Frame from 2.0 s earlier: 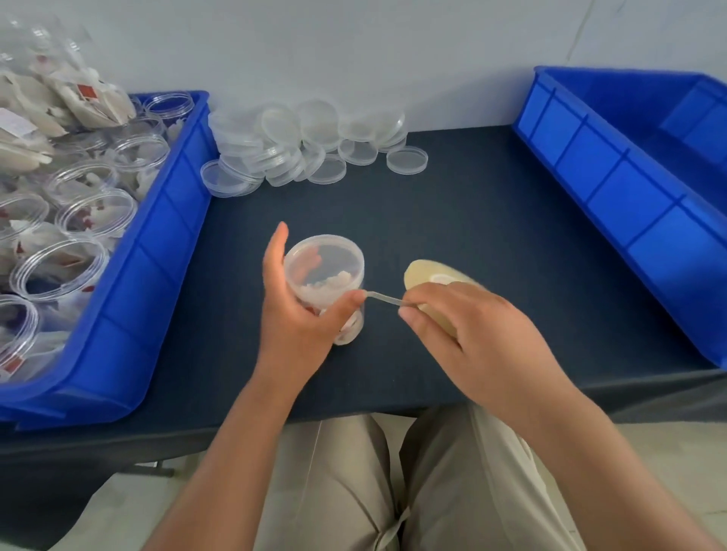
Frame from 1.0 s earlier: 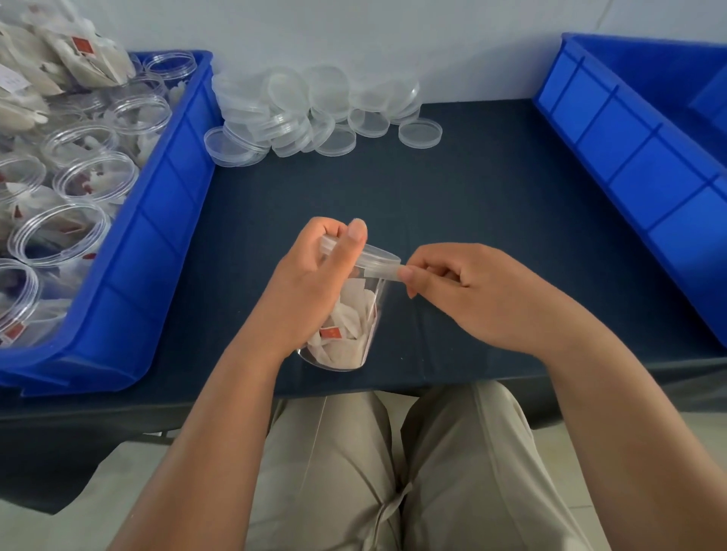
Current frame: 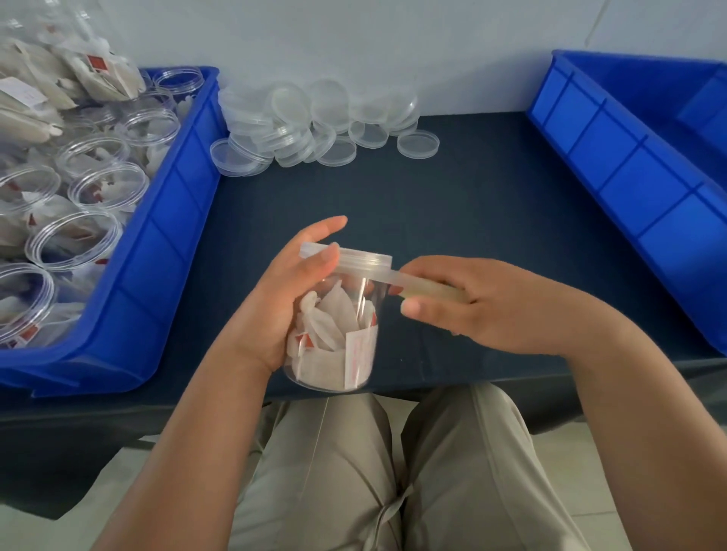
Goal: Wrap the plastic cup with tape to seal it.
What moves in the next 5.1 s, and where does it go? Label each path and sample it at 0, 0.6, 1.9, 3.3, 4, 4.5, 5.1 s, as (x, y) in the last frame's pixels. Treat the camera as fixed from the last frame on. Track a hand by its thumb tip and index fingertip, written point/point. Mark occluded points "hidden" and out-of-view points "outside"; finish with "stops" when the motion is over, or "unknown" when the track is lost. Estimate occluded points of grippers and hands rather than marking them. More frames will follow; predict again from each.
clear lidded plastic cup of tea bags: (337, 319) (338, 326) (345, 311) (338, 313) (364, 324) (346, 326) (356, 330)
roll of clear yellowish tape: (437, 294) (430, 303) (436, 285) (450, 288) (446, 289) (443, 289) (450, 317)
left hand: (339, 246)/(347, 225) (324, 242)/(389, 273) (352, 255)/(344, 241) (341, 234)/(370, 268) (334, 244)/(364, 249) (349, 268)/(386, 280) (339, 249)/(371, 247)
right hand: (403, 292)/(391, 294) (415, 276)/(389, 294) (427, 260)/(408, 272) (425, 310)/(408, 265) (418, 261)/(400, 274) (424, 263)/(400, 269) (426, 285)/(411, 316)

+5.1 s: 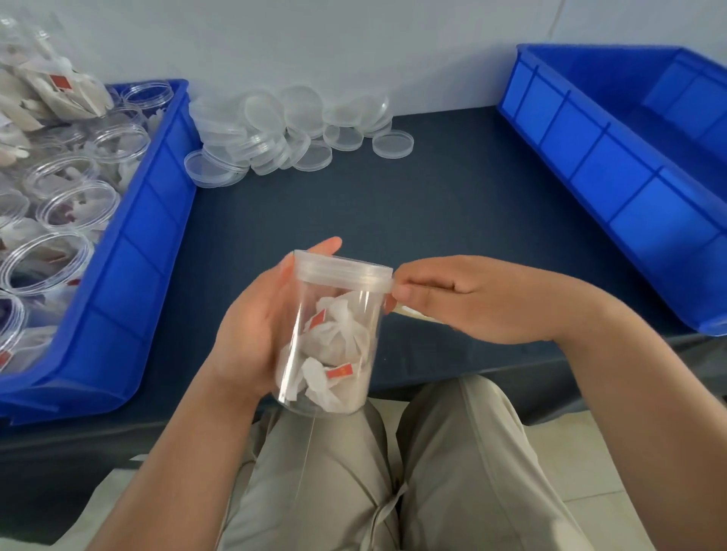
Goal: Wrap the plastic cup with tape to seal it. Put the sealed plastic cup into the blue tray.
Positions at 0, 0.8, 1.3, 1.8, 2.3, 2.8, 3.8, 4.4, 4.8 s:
clear lidded plastic cup of tea bags: (333, 333) (325, 332) (319, 333) (332, 328) (326, 336) (251, 283) (341, 317) (347, 326) (357, 318)
roll of clear yellowish tape: (420, 314) (450, 300) (447, 303) (445, 306) (442, 309) (481, 270) (447, 264) stops
left hand: (308, 254)/(344, 249) (321, 266)/(357, 281) (295, 252)/(354, 278) (317, 254)/(331, 239) (317, 246)/(344, 257) (180, 200)/(271, 231) (308, 256)/(311, 232) (339, 283)/(327, 229) (374, 295)/(343, 230)
right hand: (397, 284)/(386, 315) (412, 211)/(366, 294) (401, 266)/(385, 294) (380, 289)/(376, 317) (389, 243)/(365, 312) (458, 232)/(442, 236) (389, 257)/(381, 275) (376, 271)/(370, 285) (413, 261)/(391, 257)

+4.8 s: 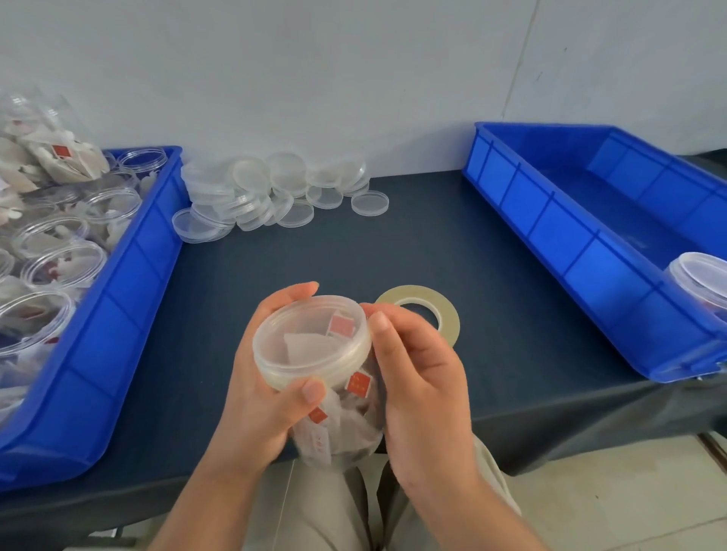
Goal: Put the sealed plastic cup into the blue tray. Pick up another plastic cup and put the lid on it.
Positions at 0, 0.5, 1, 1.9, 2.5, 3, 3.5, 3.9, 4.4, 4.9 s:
clear lidded plastic cup of tea bags: (325, 378) (514, 363) (708, 160) (621, 222) stops
clear plastic cup of tea bags: (32, 336) (32, 336) (32, 336) (32, 336) (41, 337) outside (273, 332) (277, 321) (283, 321) (298, 325)
round translucent plastic lid: (369, 203) (369, 203) (369, 203) (369, 203) (369, 203) (369, 203) (369, 203) (360, 221) (335, 275) (297, 300)
left hand: (338, 358)/(316, 292) (266, 398)/(358, 310) (320, 346)/(326, 342) (328, 372)/(342, 377) (32, 328)/(29, 321) outside (225, 306)/(244, 302) (251, 303)/(249, 285) (316, 335)/(271, 290) (332, 334)/(291, 284)
right hand: (377, 322)/(357, 319) (391, 396)/(392, 297) (684, 147)/outside (403, 317)/(407, 285) (376, 344)/(386, 336) (370, 330)/(375, 333) (332, 225)/(339, 207) (361, 226)/(374, 236) (344, 238)/(330, 241) (295, 274)/(285, 274)

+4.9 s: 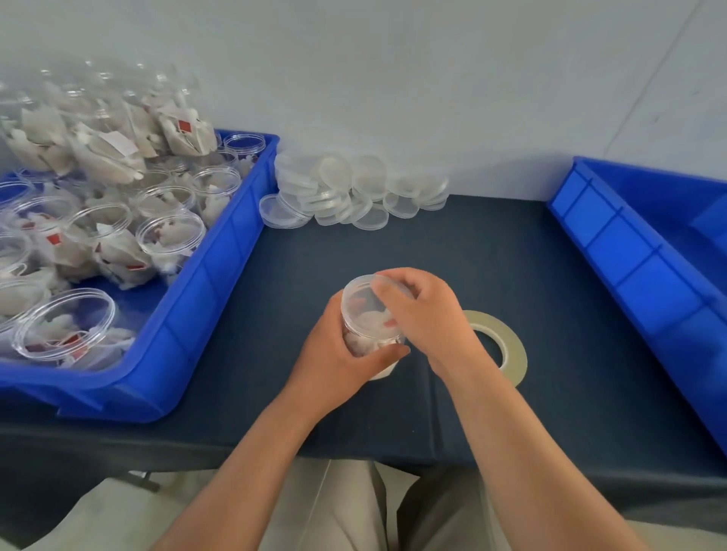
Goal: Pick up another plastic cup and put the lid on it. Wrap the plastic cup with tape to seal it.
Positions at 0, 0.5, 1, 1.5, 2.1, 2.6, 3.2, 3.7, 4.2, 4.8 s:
roll of clear yellowish tape: (486, 350) (486, 350) (486, 350) (486, 350) (486, 350) (486, 350) (486, 350) (478, 350) (488, 386) (431, 358)
clear plastic cup of tea bags: (373, 329) (390, 330) (389, 341) (392, 376) (373, 376) (382, 378) (390, 339) (367, 340) (365, 354) (365, 354)
round translucent plastic lid: (375, 304) (391, 303) (388, 321) (391, 344) (388, 357) (396, 364) (397, 324) (372, 314) (384, 321) (384, 321)
left hand: (408, 348)/(374, 289) (434, 342)/(410, 230) (412, 379)/(415, 302) (419, 390)/(413, 296) (438, 413)/(408, 314) (430, 403)/(425, 335) (434, 369)/(397, 288) (402, 361)/(362, 247) (531, 411)/(513, 306) (476, 363)/(433, 327)
right hand: (380, 280)/(370, 278) (347, 358)/(380, 289) (351, 370)/(377, 314) (358, 405)/(389, 339) (335, 417)/(368, 355) (350, 422)/(379, 351) (349, 373)/(388, 312) (451, 383)/(466, 358) (534, 366)/(495, 394) (489, 359)/(461, 344)

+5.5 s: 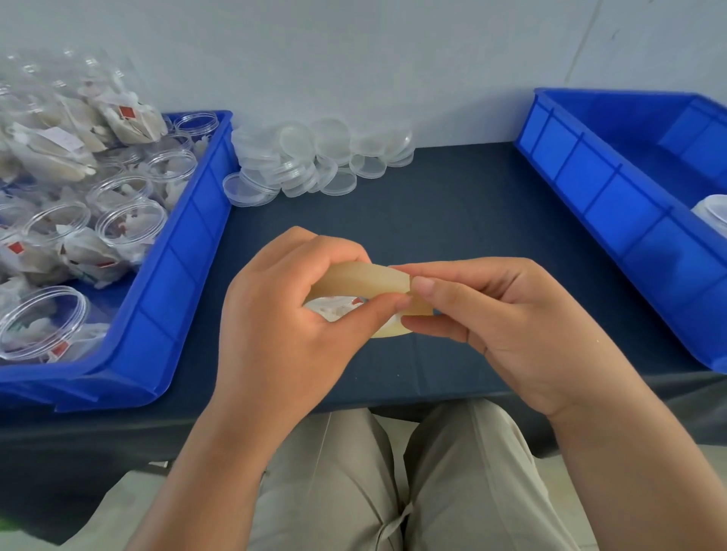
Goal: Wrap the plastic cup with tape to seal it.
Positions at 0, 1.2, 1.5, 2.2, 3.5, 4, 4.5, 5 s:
roll of clear yellowish tape: (363, 295) (350, 310) (347, 309) (349, 311) (356, 308) (355, 300) (366, 306) (366, 311)
left hand: (403, 290)/(363, 268) (392, 303)/(366, 283) (388, 301)/(355, 277) (391, 302)/(360, 282) (393, 301)/(356, 284) (389, 287)/(352, 276) (394, 292)/(360, 283) (391, 297)/(356, 290)
right hand: (418, 283)/(389, 272) (422, 295)/(381, 283) (409, 289)/(375, 280) (418, 301)/(378, 289) (416, 291)/(382, 287) (430, 277)/(415, 282) (418, 296)/(414, 331) (417, 311)/(407, 332)

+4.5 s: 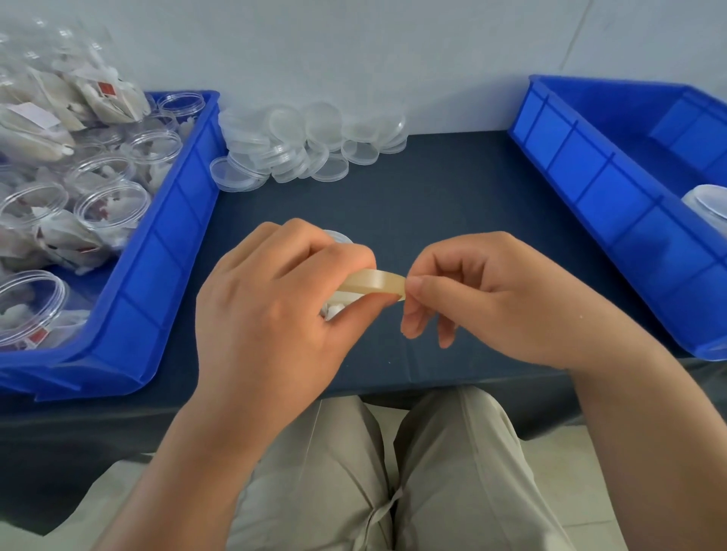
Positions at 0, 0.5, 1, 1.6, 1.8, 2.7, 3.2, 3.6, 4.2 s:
roll of clear yellowish tape: (358, 287) (358, 293) (346, 290) (347, 281) (349, 279) (367, 291) (345, 291) (347, 292) (368, 323)
left hand: (387, 276)/(352, 268) (383, 282)/(347, 274) (382, 283)/(346, 270) (384, 272)/(347, 258) (385, 272)/(346, 258) (392, 284)/(361, 277) (374, 286)/(340, 269) (383, 291)/(346, 270) (367, 295)/(350, 277)
right hand: (410, 281)/(407, 316) (409, 296)/(400, 317) (399, 275)/(375, 281) (409, 268)/(373, 263) (413, 274)/(376, 265) (412, 299)/(417, 330) (407, 264)/(422, 307) (394, 276)/(403, 306) (411, 296)/(376, 261)

